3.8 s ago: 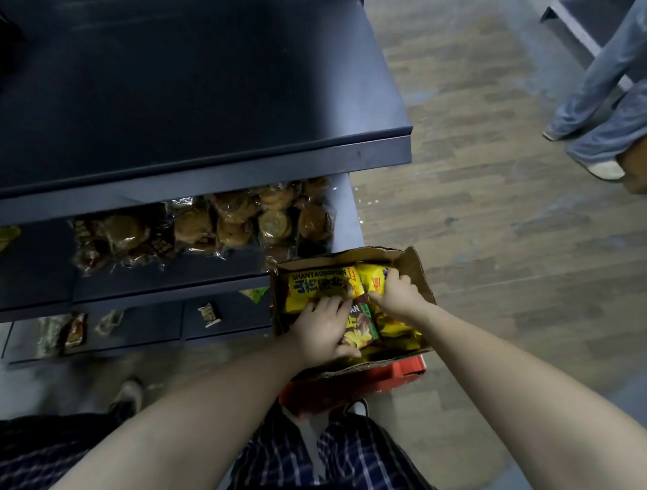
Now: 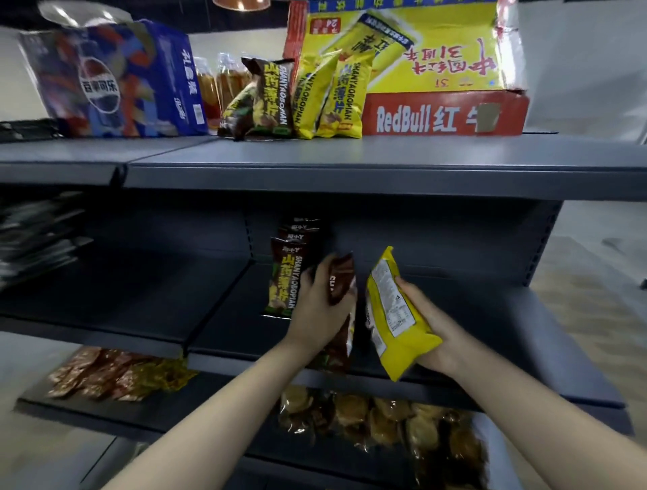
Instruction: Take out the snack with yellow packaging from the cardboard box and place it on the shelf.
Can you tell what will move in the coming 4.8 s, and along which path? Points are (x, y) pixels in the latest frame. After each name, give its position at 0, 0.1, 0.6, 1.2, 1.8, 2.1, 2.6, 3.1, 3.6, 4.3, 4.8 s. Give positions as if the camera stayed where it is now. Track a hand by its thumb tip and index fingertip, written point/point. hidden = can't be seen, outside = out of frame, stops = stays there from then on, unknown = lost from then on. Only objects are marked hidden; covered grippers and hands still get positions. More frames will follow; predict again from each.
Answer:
brown snack bag: (341, 308) (313, 297) (297, 286) (291, 292) (293, 294) (295, 291) (302, 290) (304, 297) stops
yellow snack bag: (396, 315) (389, 315) (391, 314) (370, 312) (366, 315) (365, 285) (346, 263) (339, 265) (343, 261) (344, 249) (342, 246)
left hand: (354, 286)/(340, 253) (328, 280)/(309, 245) (305, 271)/(278, 242) (301, 287)/(262, 260) (298, 292)/(257, 283) (294, 279)/(269, 255) (298, 285)/(286, 256) stops
right hand: (395, 282)/(374, 281) (383, 281)/(363, 286) (385, 281)/(366, 282) (361, 279)/(346, 286) (356, 282)/(351, 284) (349, 264)/(369, 242) (334, 242)/(359, 231) (323, 261)/(338, 225) (323, 285)/(325, 234) (334, 272)/(326, 228) (327, 278)/(321, 234)

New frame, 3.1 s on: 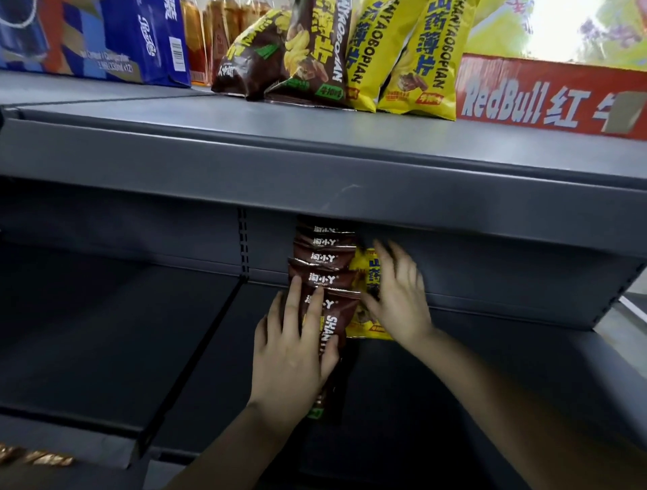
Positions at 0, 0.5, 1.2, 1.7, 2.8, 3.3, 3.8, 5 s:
brown snack bag: (326, 341) (328, 340) (326, 342) (326, 341) (311, 352) stops
yellow snack bag: (368, 293) (371, 286) (371, 270) (370, 265) (364, 280) stops
left hand: (330, 334)/(312, 295) (329, 334)/(312, 294) (330, 334)/(313, 294) (329, 333)/(310, 294) outside outside outside outside
right hand: (354, 291)/(379, 242) (350, 323)/(354, 252) (363, 303)/(359, 243) (355, 312)/(350, 252) outside outside outside outside

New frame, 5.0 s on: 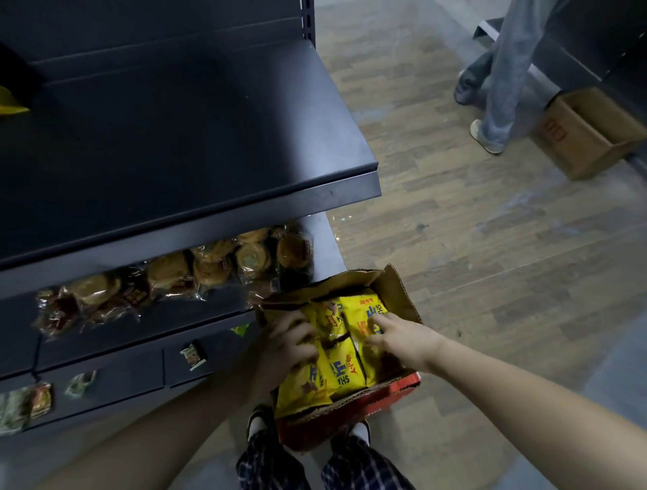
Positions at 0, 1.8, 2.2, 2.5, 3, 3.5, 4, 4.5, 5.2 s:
yellow snack bag: (364, 328) (389, 319) (307, 338) (121, 379) outside outside outside outside outside
yellow snack bag: (306, 382) (343, 307) (307, 296) (101, 279) outside outside outside outside outside
left hand: (309, 364)/(311, 356) (356, 262)/(328, 224) (321, 225)/(298, 171) unknown
right hand: (399, 341)/(363, 333) (387, 273)/(355, 263) unknown

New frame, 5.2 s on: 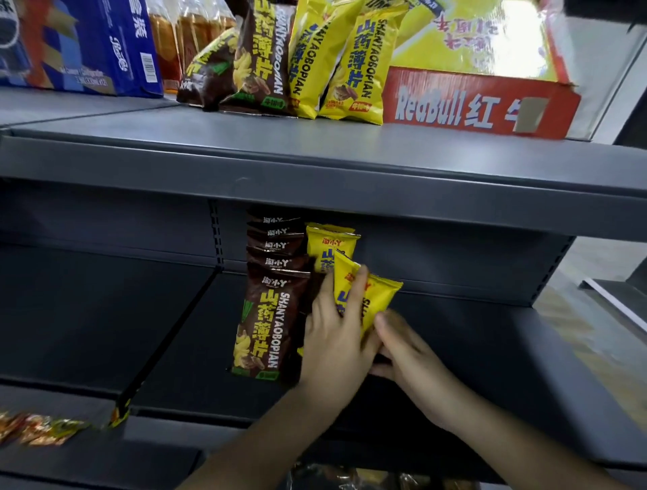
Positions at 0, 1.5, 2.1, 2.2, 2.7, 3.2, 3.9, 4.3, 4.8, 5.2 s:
yellow snack bag: (356, 301) (328, 298) (322, 290) (323, 290) (321, 288) (319, 294) (317, 296) (315, 296) (310, 304) (310, 304)
left hand: (380, 320)/(359, 262) (283, 333)/(241, 283) (275, 315)/(233, 277) (276, 313)/(233, 278) (290, 318)/(260, 271) (290, 320)/(272, 273) (287, 316)/(266, 270) (291, 295)/(264, 263) (442, 343)/(443, 340) outside
right hand: (370, 314)/(349, 305) (315, 322)/(330, 262) (297, 329)/(306, 268) (295, 326)/(306, 267) (308, 333)/(312, 281) (303, 293)/(320, 245) (314, 260)/(328, 258) (338, 257)/(343, 262) (447, 336)/(441, 347) outside

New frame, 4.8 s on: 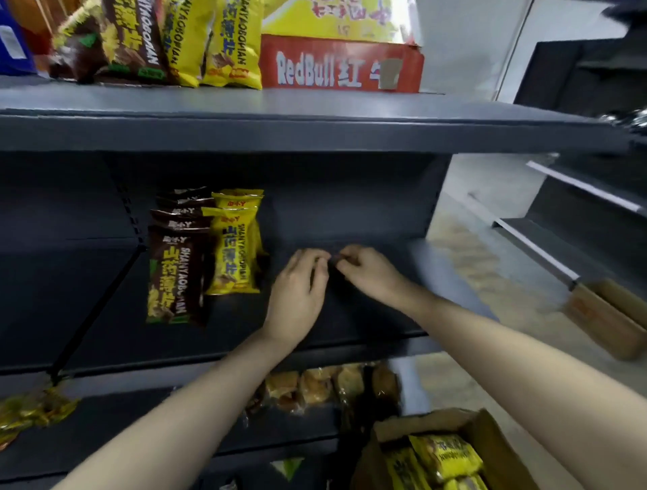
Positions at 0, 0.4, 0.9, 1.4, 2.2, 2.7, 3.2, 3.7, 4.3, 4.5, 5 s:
yellow snack bag: (404, 471) (404, 471) (404, 471) outside outside outside (421, 485) (465, 472) (474, 461) (478, 465) (526, 407)
yellow snack bag: (445, 455) (445, 455) (445, 455) (435, 458) (453, 476) outside (475, 482) (491, 478) (478, 459) (491, 461) (477, 382)
left hand: (320, 258)/(327, 260) (452, 364)/(455, 378) (431, 459)/(413, 456) (421, 469)/(389, 453) (418, 467)/(396, 437) (435, 482)/(396, 470) (419, 478)/(403, 472) (458, 432)/(450, 435) (462, 407)/(429, 390) (458, 399)/(433, 386) (484, 330)/(468, 303)
right hand: (336, 259)/(334, 270) (458, 339)/(452, 346) (474, 431)/(476, 441) (457, 461)/(448, 434) (478, 463)/(436, 459) (425, 467)/(451, 445) (455, 464)/(450, 442) (469, 436)/(453, 441) (463, 410)/(453, 403) (474, 415)/(460, 402) (471, 349)/(470, 320)

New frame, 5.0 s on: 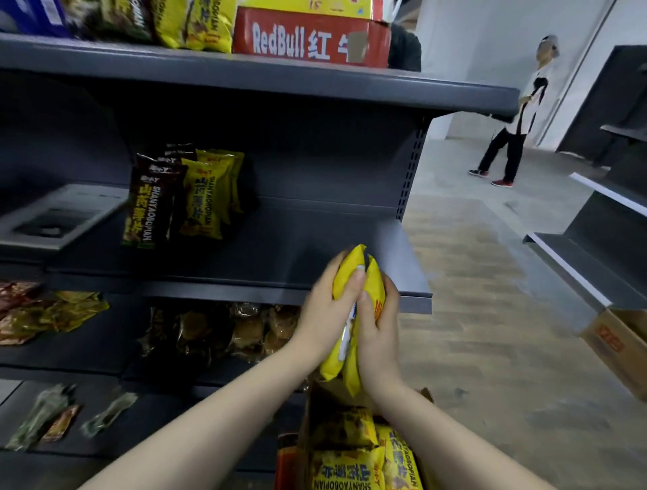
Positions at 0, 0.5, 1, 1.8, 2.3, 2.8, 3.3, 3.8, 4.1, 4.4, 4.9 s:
yellow snack bag: (345, 311) (288, 261) (219, 224) (202, 198) (194, 207) (188, 172) stops
yellow snack bag: (366, 323) (323, 270) (265, 231) (227, 240) (234, 238) (189, 218) (186, 221) (177, 226) (184, 216) stops
left hand: (363, 267)/(361, 247) (305, 225)/(309, 216) (226, 183)/(220, 182) (217, 184)/(198, 168) (218, 176)/(192, 165) (171, 224)/(152, 186) (160, 212)/(128, 174) (152, 226)/(134, 186) (161, 230)/(129, 186) (156, 222)/(117, 186) (164, 214)/(134, 175)
right hand: (362, 291)/(374, 270) (297, 229)/(306, 224) (239, 193)/(261, 188) (204, 212)/(230, 191) (213, 207)/(241, 192) (174, 186)/(203, 170) (173, 183)/(208, 182) (167, 261)/(164, 208) (173, 260)/(165, 207) (165, 257)/(169, 208) (168, 247)/(171, 206)

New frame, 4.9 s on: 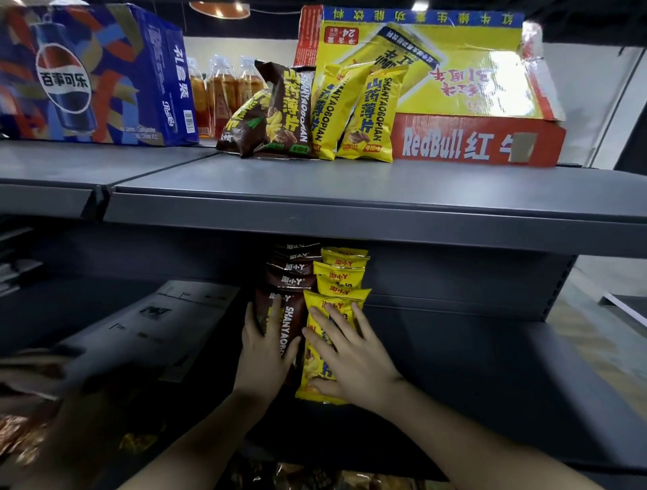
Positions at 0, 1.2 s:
left hand: (301, 337)/(274, 295) (343, 403)/(301, 348)
right hand: (312, 385)/(310, 329) (354, 387)/(360, 356)

